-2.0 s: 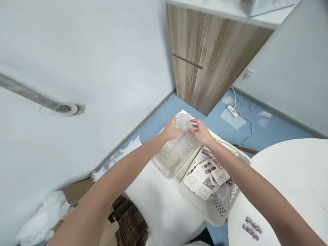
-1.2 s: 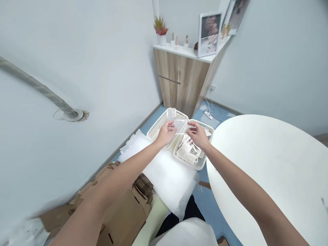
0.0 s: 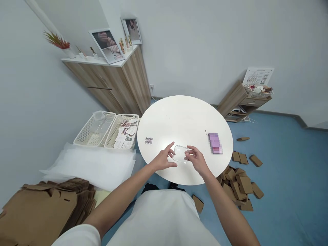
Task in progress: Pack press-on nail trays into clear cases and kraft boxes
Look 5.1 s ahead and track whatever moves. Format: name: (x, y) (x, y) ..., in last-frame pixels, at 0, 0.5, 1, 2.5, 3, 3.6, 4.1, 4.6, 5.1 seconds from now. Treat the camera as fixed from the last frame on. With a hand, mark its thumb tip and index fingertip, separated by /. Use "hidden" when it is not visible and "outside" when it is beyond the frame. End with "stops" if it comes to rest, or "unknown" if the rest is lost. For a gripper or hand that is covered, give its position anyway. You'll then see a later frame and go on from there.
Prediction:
left hand: (177, 167)/(175, 144) (181, 164)/(182, 146) (180, 168)/(181, 150) (184, 162)/(180, 147) (180, 161)/(178, 155) (176, 162)/(176, 157) (176, 161)/(175, 157) (176, 161)/(175, 156) (149, 146)/(149, 140)
right hand: (187, 154)/(187, 147) (186, 168)/(188, 149) (185, 169)/(185, 156) (189, 159)/(188, 150) (190, 149)/(186, 150) (187, 152)/(186, 149) (185, 162)/(187, 156) unknown

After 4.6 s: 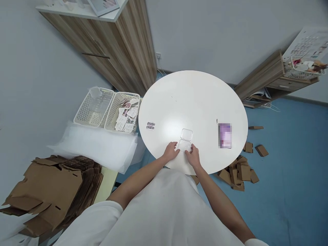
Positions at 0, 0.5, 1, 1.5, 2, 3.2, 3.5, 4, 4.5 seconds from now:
tray of purple press-on nails: (151, 126) (151, 126) (151, 127) (151, 127) (177, 142) (184, 146) stops
left hand: (178, 151)/(178, 144) (150, 133)/(151, 126) (149, 131)/(150, 122) (149, 132)/(151, 123) (172, 147)/(175, 137) (179, 152)/(182, 141) (179, 151)/(183, 141) (181, 151)/(182, 143) (179, 146)/(179, 140)

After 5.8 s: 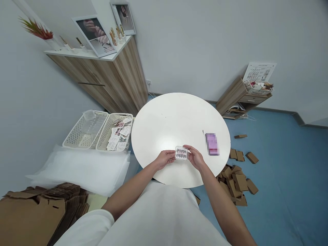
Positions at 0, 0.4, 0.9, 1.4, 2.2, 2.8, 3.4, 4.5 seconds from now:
clear hinged plastic case: (181, 153) (182, 152) (184, 152) (186, 149) (156, 145) (141, 137) stops
tray of purple press-on nails: (181, 153) (182, 152) (183, 152) (185, 149) (156, 145) (141, 138) stops
left hand: (176, 155)/(177, 153) (176, 154)/(177, 152) (179, 156)/(175, 149) (182, 156)/(177, 143) (155, 152)/(153, 143) (142, 144)/(138, 136) (141, 146)/(137, 137) (107, 189)/(108, 179)
right hand: (189, 149)/(185, 146) (186, 155)/(188, 149) (188, 156)/(192, 149) (190, 153)/(192, 144) (161, 153)/(163, 140) (144, 144)/(148, 134) (144, 143)/(149, 132) (123, 172)/(122, 168)

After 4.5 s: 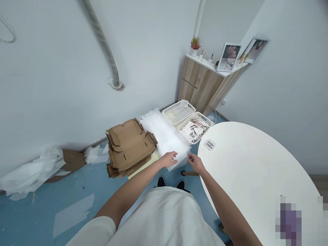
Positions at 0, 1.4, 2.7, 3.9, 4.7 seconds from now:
white foam wrapping sheet: (167, 137) (162, 134) (166, 139) (233, 180) (235, 183)
left hand: (177, 161)/(178, 155) (170, 145)/(168, 145) (167, 147)/(166, 146) (217, 172)/(217, 164) (225, 190)/(228, 181)
right hand: (188, 159)/(187, 155) (172, 152)/(168, 146) (179, 135)/(175, 133) (250, 201)/(247, 194) (238, 205)/(241, 196)

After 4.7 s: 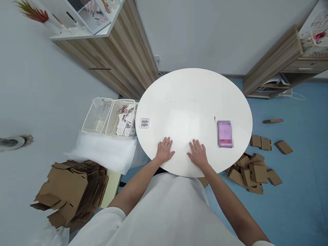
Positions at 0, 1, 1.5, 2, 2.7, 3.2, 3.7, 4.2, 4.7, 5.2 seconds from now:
clear hinged plastic case: (145, 123) (145, 123) (150, 124) (177, 146) (181, 153) (179, 153) (177, 155) (175, 160) (176, 152) (175, 151)
tray of purple press-on nails: (145, 123) (145, 123) (150, 124) (177, 146) (181, 153) (179, 153) (177, 155) hidden hidden hidden
white foam wrapping sheet: (183, 133) (183, 133) (183, 133) (183, 133) (183, 133) (183, 133) (182, 140) (180, 140) (178, 139) (179, 136)
left hand: (174, 151)/(174, 141) (141, 130)/(138, 123) (145, 131)/(146, 126) (170, 149)/(173, 144) (174, 158)/(176, 152) (175, 164)/(178, 153) (173, 159)/(176, 154) (172, 163)/(174, 159) (170, 149)/(171, 151) (170, 149)/(174, 146)
right hand: (189, 153)/(189, 143) (148, 128)/(153, 124) (151, 130)/(155, 125) (184, 150)/(184, 148) (186, 159)/(187, 152) (183, 160)/(182, 154) (178, 163)/(180, 156) (182, 165)/(179, 160) (183, 148)/(181, 147) (183, 152)/(178, 150)

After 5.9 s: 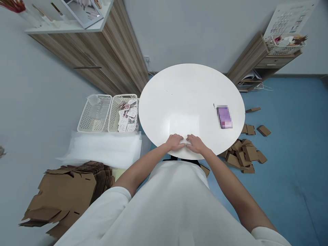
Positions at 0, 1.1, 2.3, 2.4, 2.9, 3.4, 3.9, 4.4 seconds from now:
clear hinged plastic case: (185, 141) (187, 133) (181, 132) (181, 132) (181, 133) (176, 137) stops
white foam wrapping sheet: (184, 130) (186, 129) (181, 127) (181, 127) (181, 127) (174, 132) (178, 130) (178, 130)
left hand: (184, 144)/(184, 141) (178, 133)/(180, 126) (183, 143)/(184, 135) (182, 144)/(185, 135) (178, 145)/(179, 136) (170, 139)/(164, 136) (175, 140)/(172, 141) (180, 149)/(181, 143)
right hand: (187, 144)/(187, 141) (199, 129)/(199, 126) (185, 130)/(185, 131) (186, 130)/(185, 131) (186, 138)/(186, 129) (180, 142)/(180, 133) (179, 142)/(179, 133) (181, 137)/(181, 133)

